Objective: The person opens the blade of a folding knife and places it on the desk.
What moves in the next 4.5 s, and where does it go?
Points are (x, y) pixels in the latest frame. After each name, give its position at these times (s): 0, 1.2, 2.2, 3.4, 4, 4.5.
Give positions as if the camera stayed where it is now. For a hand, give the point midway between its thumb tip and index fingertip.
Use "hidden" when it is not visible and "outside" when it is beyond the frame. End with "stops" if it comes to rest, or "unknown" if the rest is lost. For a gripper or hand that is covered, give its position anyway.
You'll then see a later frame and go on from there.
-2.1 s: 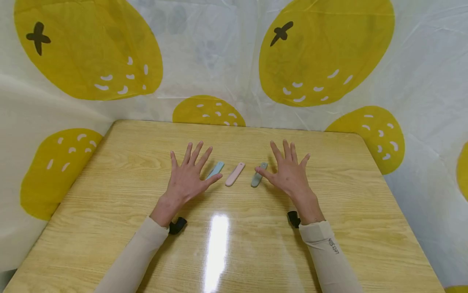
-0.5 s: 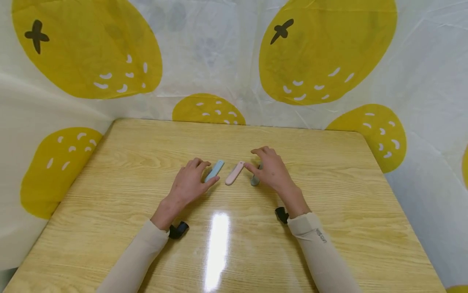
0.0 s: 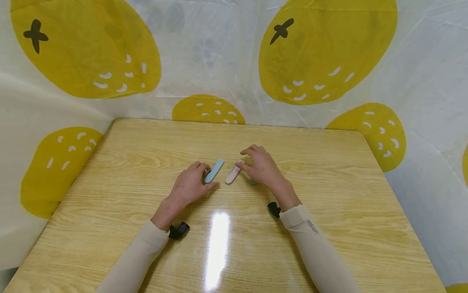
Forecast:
left hand: (218, 178) (213, 178) (212, 178) (212, 171) (215, 166) (213, 161)
right hand: (243, 159) (232, 165) (227, 165) (224, 164) (219, 166) (219, 163)

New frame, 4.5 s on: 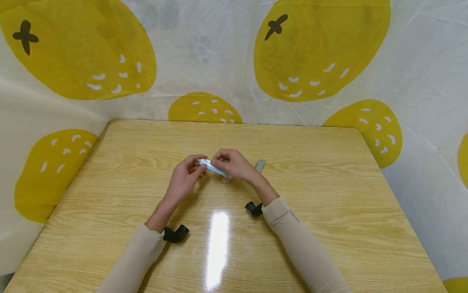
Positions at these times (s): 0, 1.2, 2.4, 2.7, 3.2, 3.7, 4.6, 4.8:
right hand: (216, 164) (215, 162) (214, 162) (216, 162) (221, 157) stops

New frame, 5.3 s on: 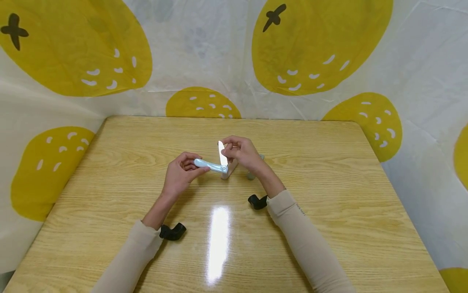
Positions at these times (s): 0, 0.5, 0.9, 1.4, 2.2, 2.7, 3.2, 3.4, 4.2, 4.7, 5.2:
light blue folding knife: (214, 167) (212, 163) (210, 160) (209, 158) (207, 152) (206, 152) (207, 153) (206, 154) (198, 154) (195, 157) (196, 160)
left hand: (208, 164) (205, 162) (204, 161) (203, 161) (200, 158) (201, 157) (206, 158) (205, 160) (198, 162) (195, 165) (197, 169)
right hand: (225, 148) (227, 143) (229, 139) (231, 138) (234, 138) (234, 139) (233, 138) (233, 137) (223, 134) (217, 136) (213, 139)

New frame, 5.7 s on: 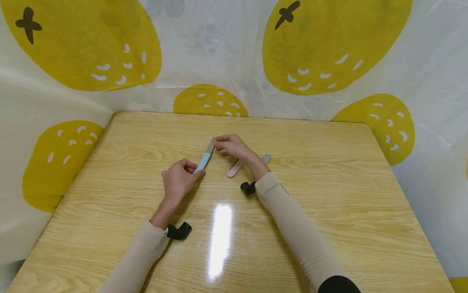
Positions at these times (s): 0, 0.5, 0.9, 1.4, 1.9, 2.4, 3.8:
left hand: (205, 170) (203, 172) (204, 172) (212, 162) (223, 165) (233, 170) (235, 173)
right hand: (218, 140) (219, 141) (224, 141) (237, 139) (245, 143) (247, 147) (246, 158)

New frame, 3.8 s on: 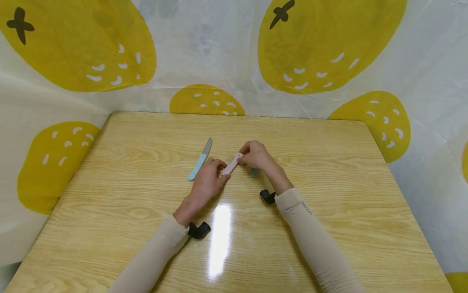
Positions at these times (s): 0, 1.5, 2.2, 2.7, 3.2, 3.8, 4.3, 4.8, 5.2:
left hand: (232, 172) (226, 157) (222, 152) (221, 152) (218, 151) (217, 154) (218, 155) (223, 159) (221, 159)
right hand: (243, 157) (232, 156) (230, 155) (231, 154) (234, 149) (237, 145) (240, 141) (242, 141) (246, 139)

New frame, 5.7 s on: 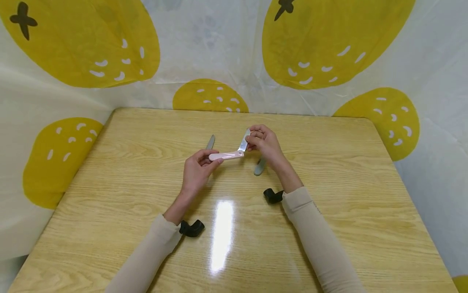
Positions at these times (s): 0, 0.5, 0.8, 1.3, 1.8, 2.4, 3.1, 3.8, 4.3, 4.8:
left hand: (224, 157) (226, 161) (226, 161) (225, 161) (226, 163) (228, 168) (228, 174) stops
right hand: (251, 134) (250, 134) (250, 133) (252, 132) (252, 132) (250, 132) (244, 139) (240, 139) stops

